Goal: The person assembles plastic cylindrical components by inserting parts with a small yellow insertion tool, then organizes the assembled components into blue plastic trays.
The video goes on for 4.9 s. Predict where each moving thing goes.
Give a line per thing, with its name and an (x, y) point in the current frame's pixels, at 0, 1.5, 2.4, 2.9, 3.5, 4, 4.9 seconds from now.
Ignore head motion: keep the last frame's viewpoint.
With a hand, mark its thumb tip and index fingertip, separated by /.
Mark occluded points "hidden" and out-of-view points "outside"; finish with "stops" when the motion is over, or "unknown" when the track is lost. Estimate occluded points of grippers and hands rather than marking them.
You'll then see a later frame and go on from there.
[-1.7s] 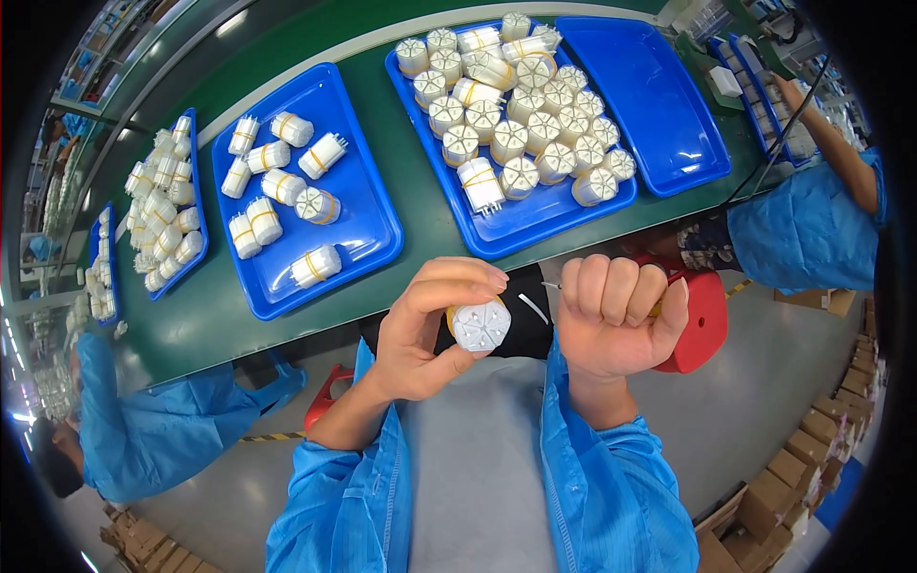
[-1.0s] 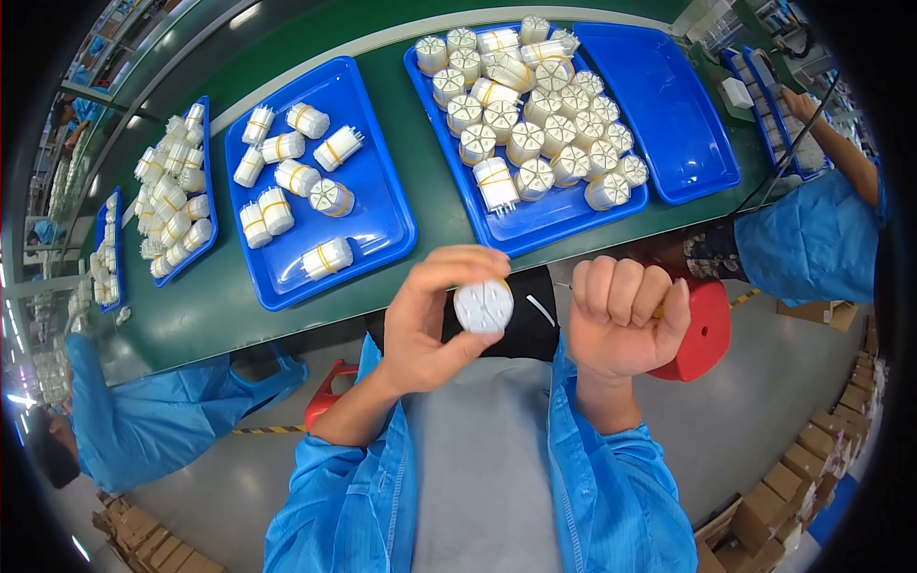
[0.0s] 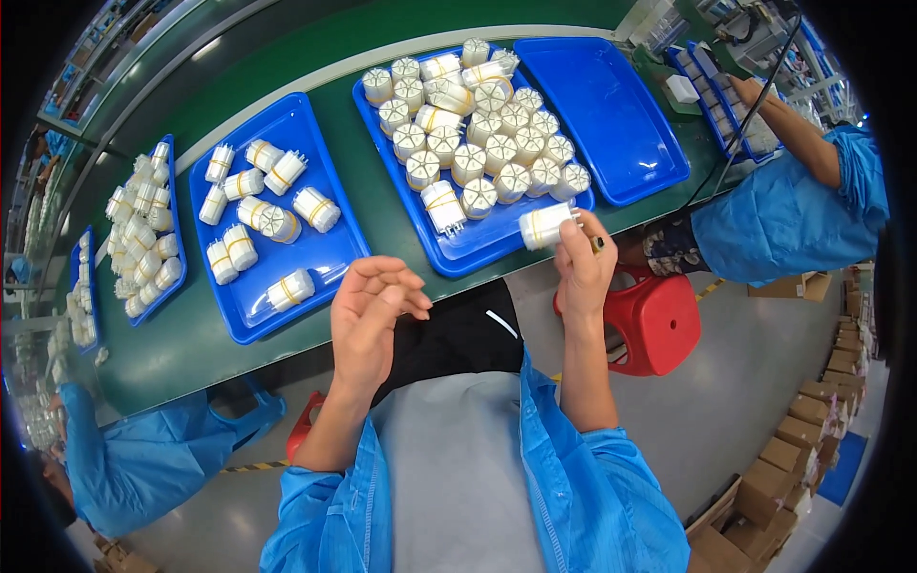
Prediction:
small yellow insertion tool: (595, 246) (510, 279) (540, 292) (559, 317) (568, 288) (568, 304) (554, 295)
rubber-banded white plastic cylinder bundle: (547, 225) (456, 285) (437, 287) (456, 314) (445, 300) (443, 304) (436, 307)
left hand: (391, 287)/(397, 260) (473, 305)/(453, 260) (423, 281)/(441, 251) (477, 333)/(473, 274) (466, 315)/(468, 269) (461, 316)/(459, 269) (443, 308)/(453, 269)
right hand: (564, 220)/(563, 214) (480, 267)/(472, 292) (555, 257)/(542, 302) (639, 304)/(580, 339) (633, 252)/(589, 306) (635, 272)/(590, 321) (614, 253)/(578, 308)

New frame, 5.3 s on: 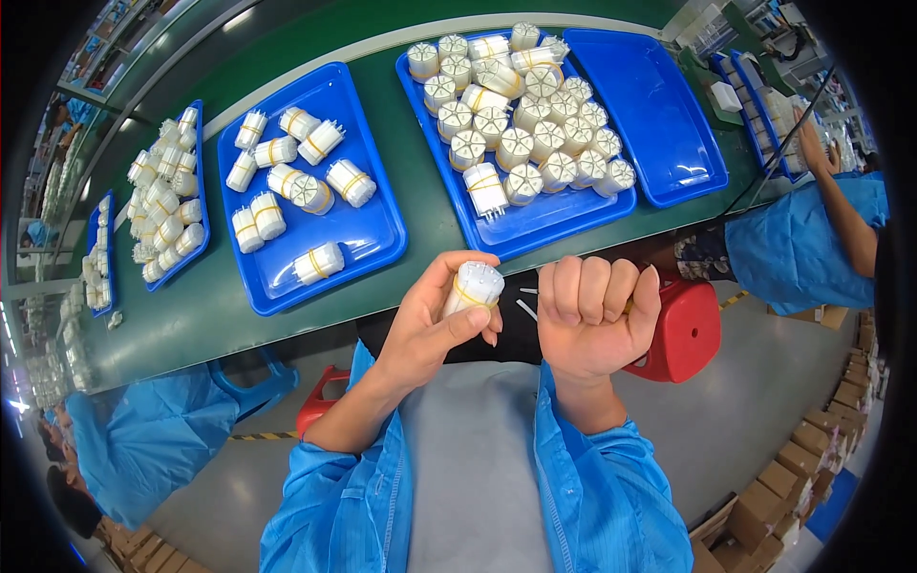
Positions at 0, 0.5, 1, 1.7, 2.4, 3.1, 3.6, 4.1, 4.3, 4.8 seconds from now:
small yellow insertion tool: (590, 299) (594, 310) (524, 308) (514, 308) (509, 304) (492, 293) (619, 227) (652, 233) (618, 259) (569, 280)
rubber-banded white plastic cylinder bundle: (473, 294) (484, 313) (464, 316) (460, 323) (448, 308) (437, 303) (273, 261) (272, 253) stops
rubber-banded white plastic cylinder bundle: (615, 178) (615, 178) (615, 178) (615, 178) (615, 178) (615, 178) (615, 178) (610, 232) (567, 272) (542, 321)
left hand: (485, 310)/(495, 260) (494, 349)/(490, 277) (474, 334)/(481, 287) (477, 330)/(474, 301) (473, 320)/(464, 288) (459, 303)/(444, 281) (286, 253)/(266, 225) (418, 278)/(410, 241) (493, 275)/(513, 238) (532, 312)/(559, 309)
right hand: (655, 265)/(614, 318) (658, 284)/(614, 328) (512, 314)/(514, 307) (489, 313)/(505, 312) (482, 309)/(490, 307) (473, 303)/(483, 298) (587, 212)/(604, 201) (637, 240)/(625, 204) (601, 283)/(577, 226) (570, 306)/(512, 287)

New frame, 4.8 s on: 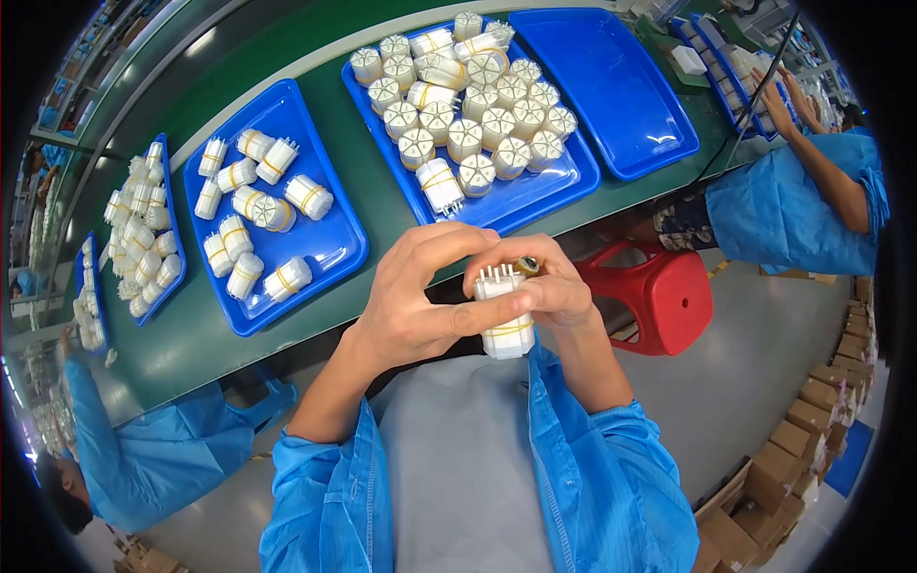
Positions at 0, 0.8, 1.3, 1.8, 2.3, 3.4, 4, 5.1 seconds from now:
small yellow insertion tool: (527, 268) (524, 254) (536, 250) (539, 246) hidden (535, 250) (476, 311) (459, 303)
rubber-banded white plastic cylinder bundle: (504, 314) (466, 271) (439, 259) (414, 257) (412, 270) (420, 307) (418, 322) (404, 313)
left hand: (496, 304)/(519, 300) (466, 287)/(459, 238) (434, 271)/(441, 235) (390, 256)/(435, 233) (379, 250)/(431, 224) (452, 343)/(438, 287) (444, 319)/(433, 293) (437, 312)/(420, 288)
right hand: (529, 295)/(473, 282) (532, 218)/(501, 259) (552, 216)/(517, 260) (557, 214)/(525, 257) unknown

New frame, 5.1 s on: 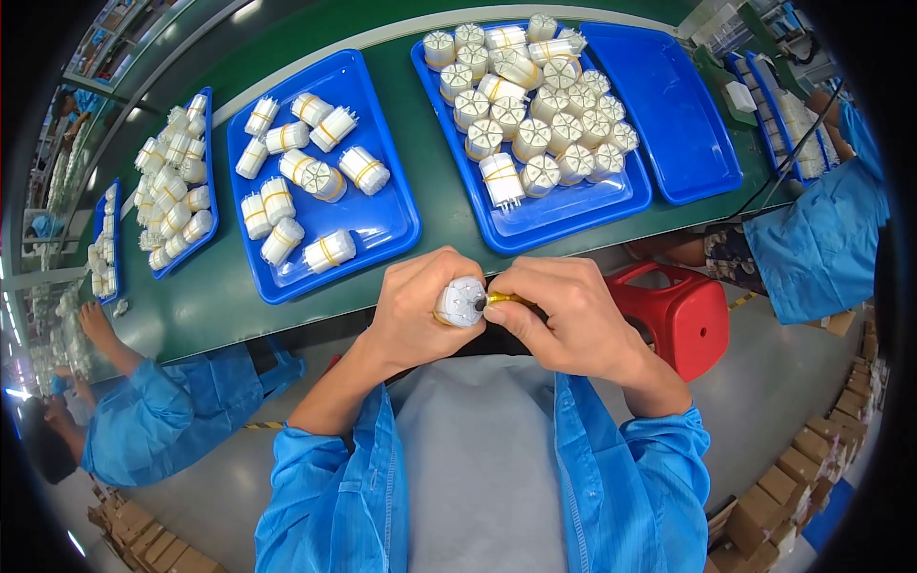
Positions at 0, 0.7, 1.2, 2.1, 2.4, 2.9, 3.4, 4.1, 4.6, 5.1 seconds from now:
small yellow insertion tool: (516, 299) (581, 235) (645, 194) (596, 261) (573, 271) (590, 256) (626, 291) (610, 299) (620, 291) (602, 298)
rubber-banded white plastic cylinder bundle: (460, 302) (316, 222) stops
rubber-banded white plastic cylinder bundle: (606, 162) (606, 162) (614, 175) (554, 298) (554, 316) (508, 286) (495, 282) (502, 297) (489, 287) (494, 297)
left hand: (486, 306)/(477, 280) (324, 241)/(316, 198) (355, 246)/(347, 219) (519, 274)/(559, 262) (531, 295)/(566, 298) (517, 313)/(520, 243) (516, 306)/(522, 264) (526, 319)/(537, 284) (521, 308)/(514, 260) (516, 323)/(519, 276)
right hand: (495, 308)/(506, 306) (553, 233)/(567, 236) (613, 181)/(628, 163) (583, 288)/(546, 241) (569, 296)/(516, 265) (594, 238)/(570, 262) (716, 268)/(646, 311) (692, 287)/(624, 319) (705, 267)/(639, 310) (682, 284)/(615, 318)

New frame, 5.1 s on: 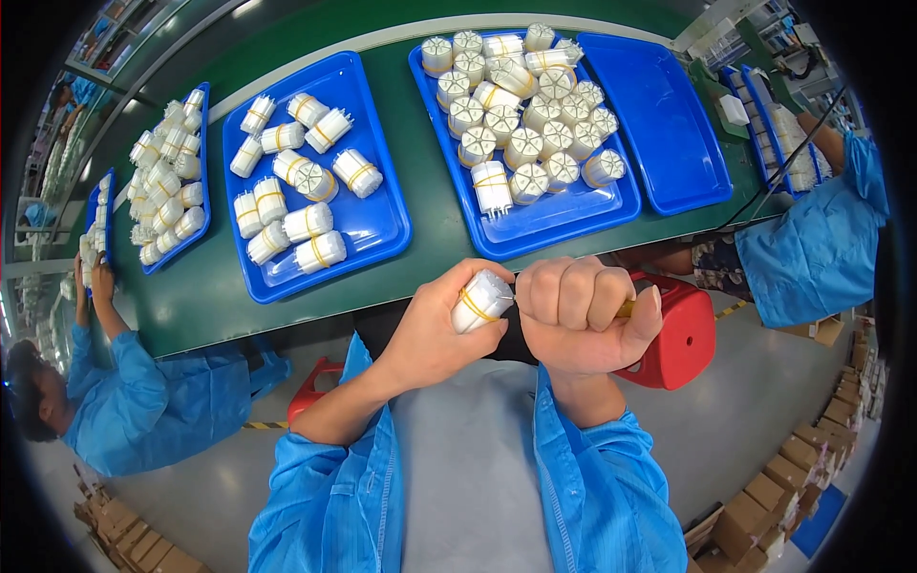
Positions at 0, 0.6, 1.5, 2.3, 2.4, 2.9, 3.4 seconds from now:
small yellow insertion tool: (587, 304) (591, 292) (590, 286) (579, 311) (575, 310) (568, 280) (582, 285)
rubber-banded white plastic cylinder bundle: (481, 301) (466, 292) (451, 282) (469, 306) (470, 308) (472, 298) (452, 288)
left hand: (502, 327)/(506, 281) (498, 316)/(486, 265) (477, 298)/(467, 244) (499, 335)/(501, 287) (498, 337)/(503, 291) (502, 320)/(498, 277) (482, 312)/(474, 255)
right hand: (666, 291)/(600, 324) (669, 271)/(610, 314) (658, 261)/(610, 305) (668, 295)/(601, 334) (663, 292)/(598, 332) (635, 252)/(587, 306) (651, 252)/(604, 300)

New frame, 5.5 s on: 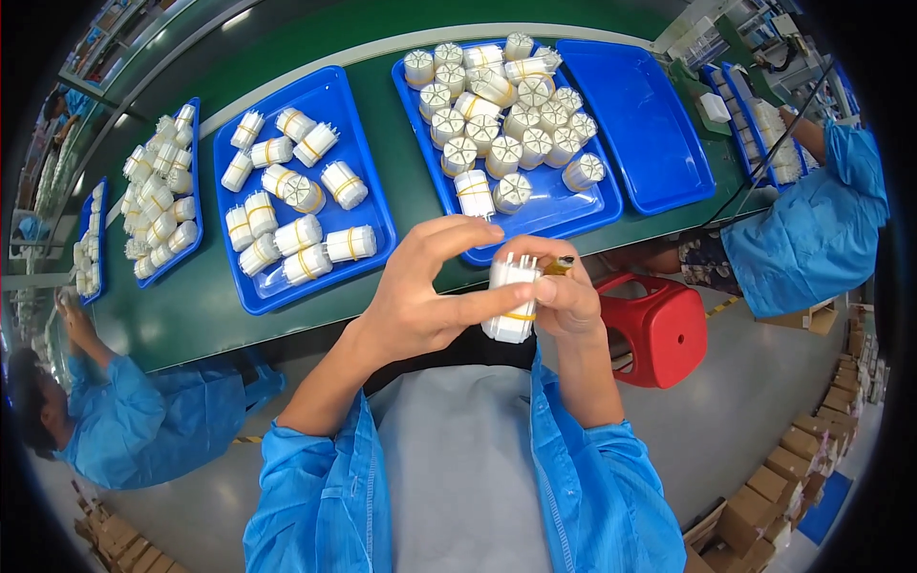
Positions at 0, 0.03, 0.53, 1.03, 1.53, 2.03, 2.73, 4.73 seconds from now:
small yellow insertion tool: (556, 265) (552, 266) (534, 269) (518, 272) (598, 301) (582, 300) (592, 284) hidden
rubber-banded white plastic cylinder bundle: (512, 299) (511, 303) (500, 299) (457, 270) (463, 285) (475, 298) (457, 287) (452, 298)
left hand: (490, 292)/(521, 284) (494, 297)/(524, 291) (493, 309)/(511, 276) (475, 287)/(456, 238) (481, 305)/(476, 247) (499, 318)/(493, 266) (486, 307)/(478, 260) (468, 325)/(471, 262)
right hand: (543, 287)/(498, 260) (541, 289)/(494, 266) (505, 246)/(466, 268) (527, 227)/(490, 271) (676, 280)/(613, 321) (663, 277)/(599, 320) (668, 258)/(615, 305) unknown

